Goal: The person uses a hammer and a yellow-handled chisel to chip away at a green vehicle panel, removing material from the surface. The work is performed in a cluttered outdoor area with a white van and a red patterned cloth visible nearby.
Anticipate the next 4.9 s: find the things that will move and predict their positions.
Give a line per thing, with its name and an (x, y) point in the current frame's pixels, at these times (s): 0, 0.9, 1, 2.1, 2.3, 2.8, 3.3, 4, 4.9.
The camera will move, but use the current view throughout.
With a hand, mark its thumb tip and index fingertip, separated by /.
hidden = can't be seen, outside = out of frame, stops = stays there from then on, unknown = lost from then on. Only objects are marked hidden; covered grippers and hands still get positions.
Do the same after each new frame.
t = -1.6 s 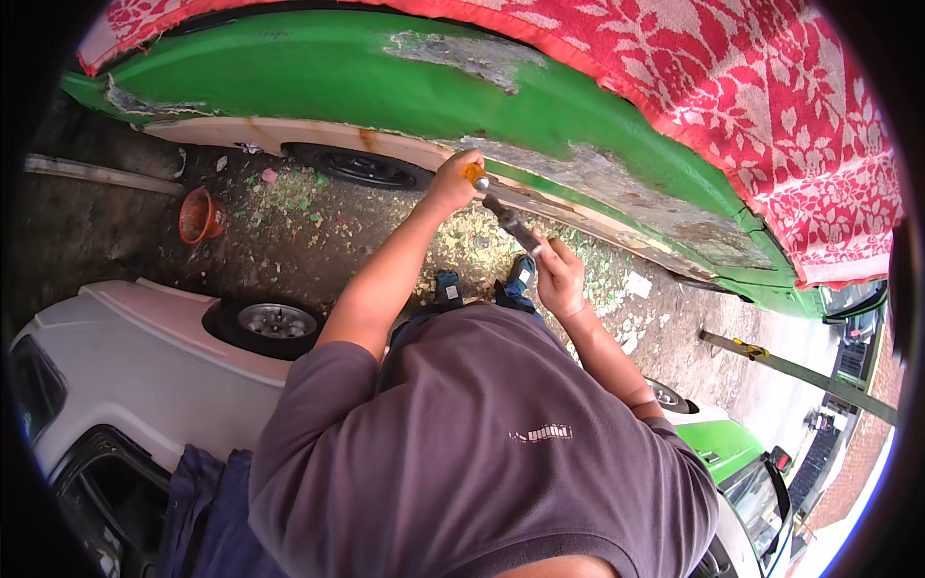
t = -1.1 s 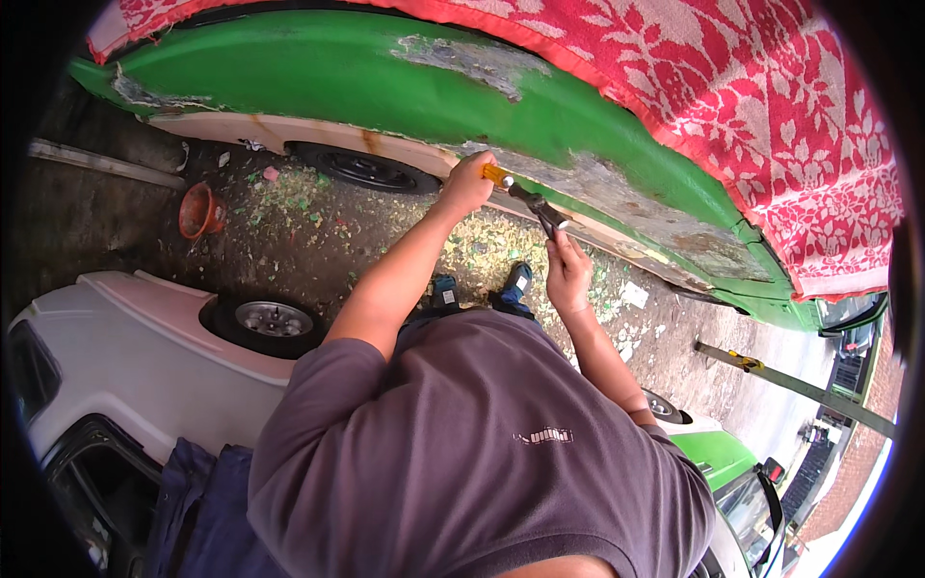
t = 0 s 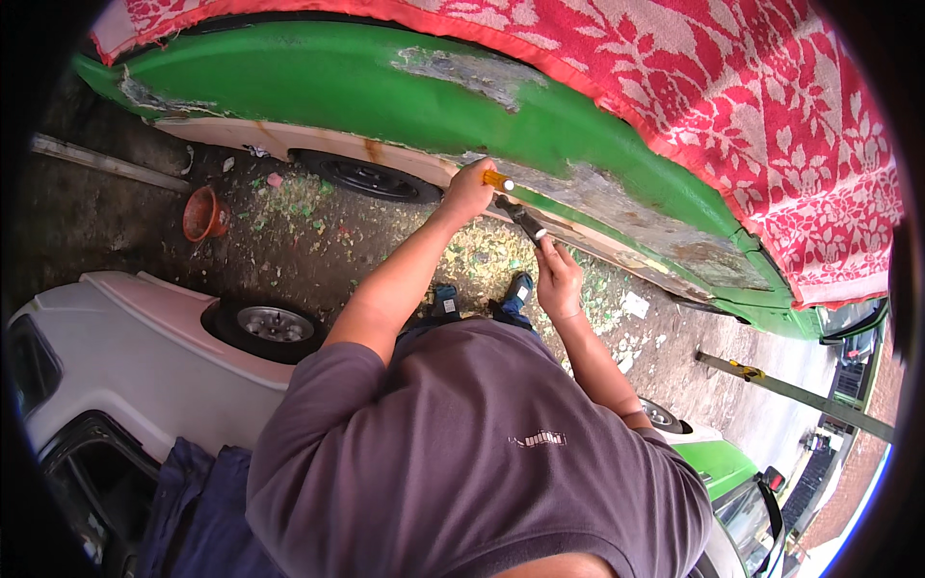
yellow-handled chisel: (493, 179) (502, 182) (503, 181) (498, 178) (497, 174) (476, 210) (484, 202) (464, 209) (471, 204)
metal hammer: (532, 231) (589, 232) (557, 218) (552, 212) (570, 213) (577, 221) (590, 236) stops
left hand: (487, 181)/(489, 174) (495, 181)/(497, 174) (493, 181)/(496, 175) (491, 179)/(493, 171) (490, 174)/(491, 168) (485, 208)/(477, 198) (492, 205)/(480, 195) (479, 208)/(468, 199) (484, 211)/(473, 200)
right hand: (542, 253)/(542, 233) (575, 247)/(589, 226) (563, 245)/(569, 223) (552, 238)/(558, 211) (560, 235)/(571, 209) (570, 247)/(579, 224) (583, 259)/(595, 235) stops

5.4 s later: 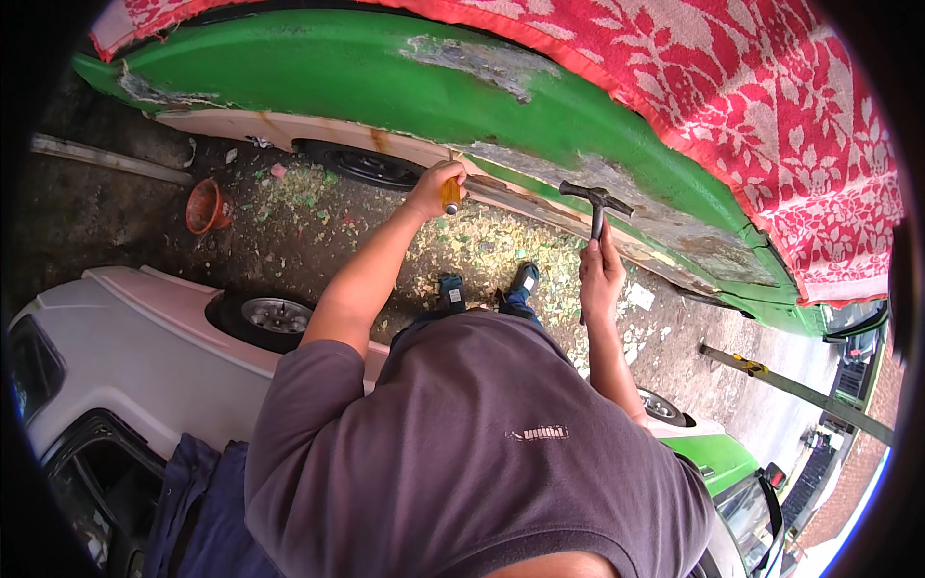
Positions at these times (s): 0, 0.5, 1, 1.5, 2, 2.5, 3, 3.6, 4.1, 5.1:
yellow-handled chisel: (451, 191) (456, 199) (451, 195) (452, 194) (449, 188) (458, 187) (474, 180) (513, 180) (437, 200) (456, 192)
metal hammer: (597, 218) (592, 225) (524, 248) (479, 241) (476, 235) (473, 235) (515, 217) (562, 223) (554, 230) (476, 235)
left hand: (463, 191)/(454, 182) (467, 195)/(461, 187) (469, 183)/(457, 184) (472, 181)/(460, 183) (471, 176)/(459, 178) (476, 177)/(465, 177) (488, 171)/(476, 170) (501, 175)/(499, 169) (463, 178)/(459, 177) (468, 176)/(464, 177)
right hand: (590, 243)/(600, 219) (584, 251)/(594, 224) (530, 268)/(531, 242) (506, 258)/(485, 233) (507, 255)/(480, 232) (503, 254)/(477, 231) (526, 238)/(519, 213) (567, 246)/(572, 225) (555, 251)/(560, 229) (506, 254)/(482, 233)

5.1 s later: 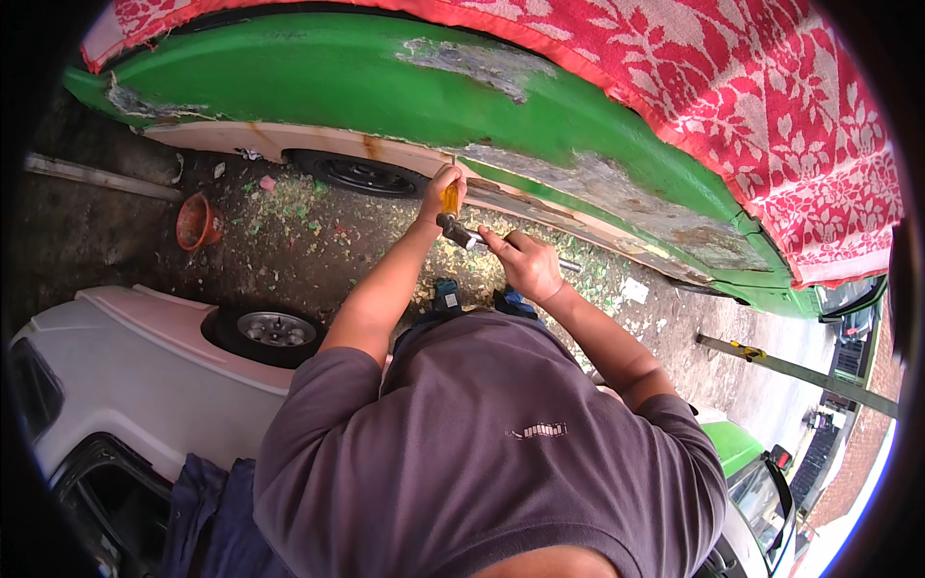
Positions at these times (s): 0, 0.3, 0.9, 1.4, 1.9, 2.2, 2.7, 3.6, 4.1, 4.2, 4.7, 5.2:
yellow-handled chisel: (451, 195) (447, 192) (442, 201) (452, 203) (458, 197) (465, 192) (453, 203) (450, 195) (452, 189) (455, 190) (464, 177) (472, 188)
metal hammer: (476, 237) (478, 233) (543, 214) (533, 229) (493, 255) (496, 241) (529, 236) (476, 251) (478, 238) (485, 244) (514, 227) (559, 210)
right hand: (506, 254)/(482, 235) (508, 249)/(485, 230) (544, 234)/(546, 212) (538, 251)/(539, 228) (515, 260)/(500, 242) (515, 254)/(502, 233) (535, 256)/(536, 234) (508, 263)/(482, 245) (503, 250)/(484, 232) (503, 247)/(488, 229) (519, 234)/(515, 214) (559, 226)/(562, 207)

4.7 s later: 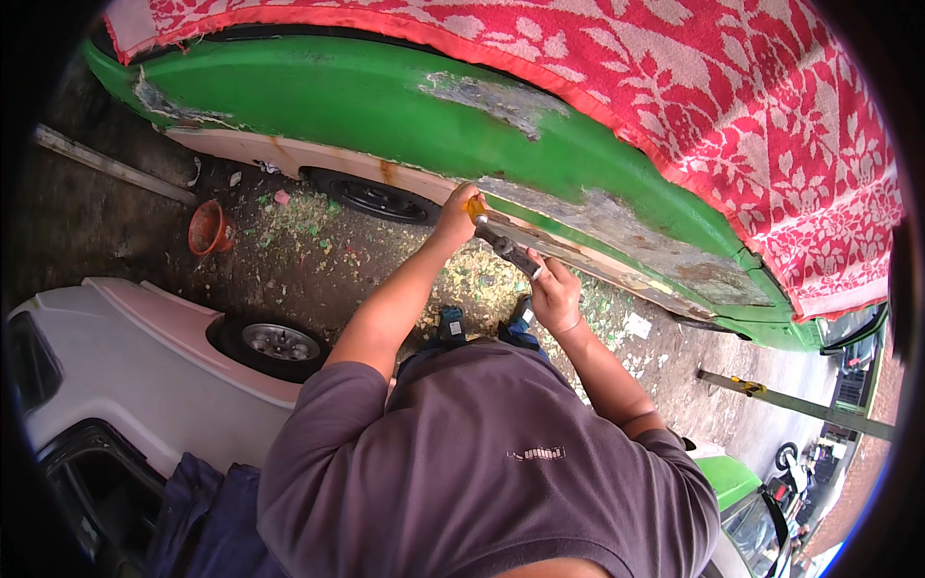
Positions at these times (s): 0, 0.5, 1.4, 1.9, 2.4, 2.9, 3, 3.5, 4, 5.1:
yellow-handled chisel: (476, 208) (483, 219) (485, 225) (491, 212) (510, 227) (497, 234) (488, 236) (486, 235) (486, 230) (484, 224)
metal hammer: (522, 260) (566, 245) (534, 265) (550, 248) (581, 252) (572, 260) (564, 260) (553, 262) (554, 276) (555, 256)
left hand: (482, 204)/(475, 202) (479, 211)/(478, 208) (485, 217)/(483, 214) (488, 209)/(488, 204) (506, 214)/(501, 213) (496, 221)/(491, 220) (492, 223)/(487, 221) (489, 221)/(484, 220) (488, 220)/(485, 218) (484, 214)/(481, 211)
right hand: (526, 267)/(523, 247) (565, 260)/(569, 243) (547, 280)/(548, 262) (553, 270)/(559, 247) (579, 276)/(588, 251) (572, 281)/(581, 256) (567, 283)/(573, 258) (559, 286)/(564, 260) (553, 292)/(551, 275) (556, 273)/(556, 255)

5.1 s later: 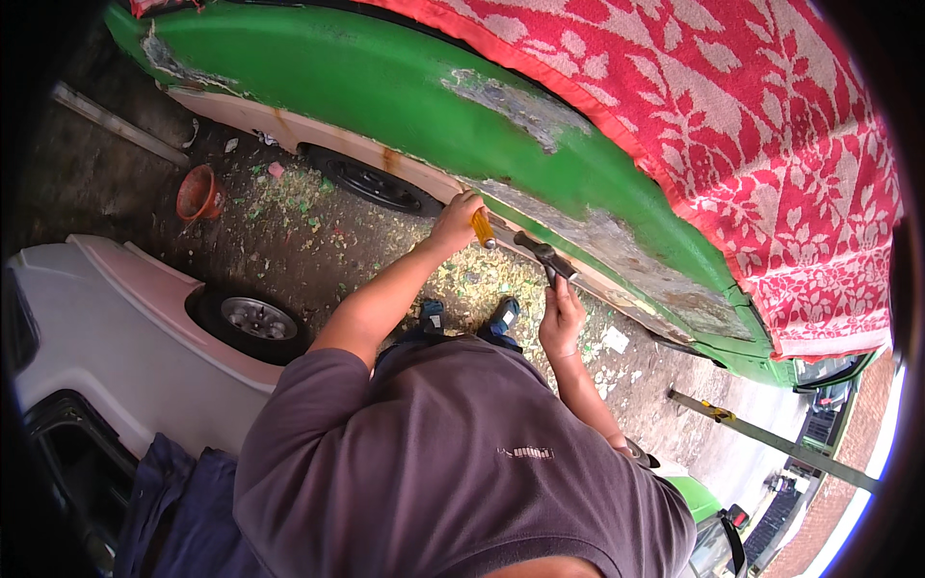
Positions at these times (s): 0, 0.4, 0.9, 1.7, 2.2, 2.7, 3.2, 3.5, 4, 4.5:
metal hammer: (551, 270) (563, 266) (553, 268) (535, 259) (563, 271) (558, 269) (536, 275) (533, 265) (568, 275) (562, 280)
right hand: (549, 287)/(553, 269) (560, 288)/(570, 264) (551, 292)/(560, 270) (536, 281)/(539, 268) (560, 294)/(570, 271) (557, 295)/(565, 272) (536, 294)/(535, 280) (542, 287)/(545, 269) (563, 295)/(571, 276) (550, 292)/(557, 271)

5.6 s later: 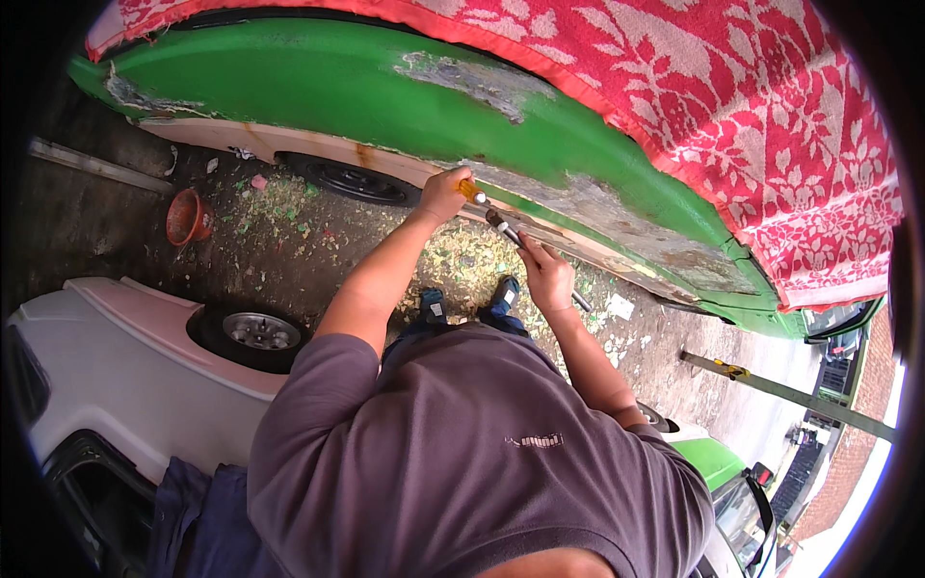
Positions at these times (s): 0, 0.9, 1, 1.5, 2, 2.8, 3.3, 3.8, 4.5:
yellow-handled chisel: (468, 189) (464, 215) (468, 210) (475, 216) (490, 209) (478, 197) (438, 215) (425, 222) (433, 235)
metal hammer: (513, 237) (582, 253) (575, 254) (564, 254) (571, 250) (576, 234) (538, 243) (517, 245) (509, 254)
left hand: (473, 186)/(468, 182) (463, 200)/(461, 197) (464, 199)/(463, 195) (473, 204)/(468, 200) (473, 201)/(482, 193) (475, 199)/(474, 189) (440, 214)/(440, 205) (422, 216)/(423, 212) (426, 224)/(424, 223)
right hand: (525, 255)/(527, 232) (582, 278)/(579, 285) (577, 280)/(573, 283) (569, 279)/(566, 286) (578, 270)/(573, 276) (581, 255)/(573, 260) (536, 266)/(528, 272) (512, 269)/(505, 273) (507, 279)/(502, 284)

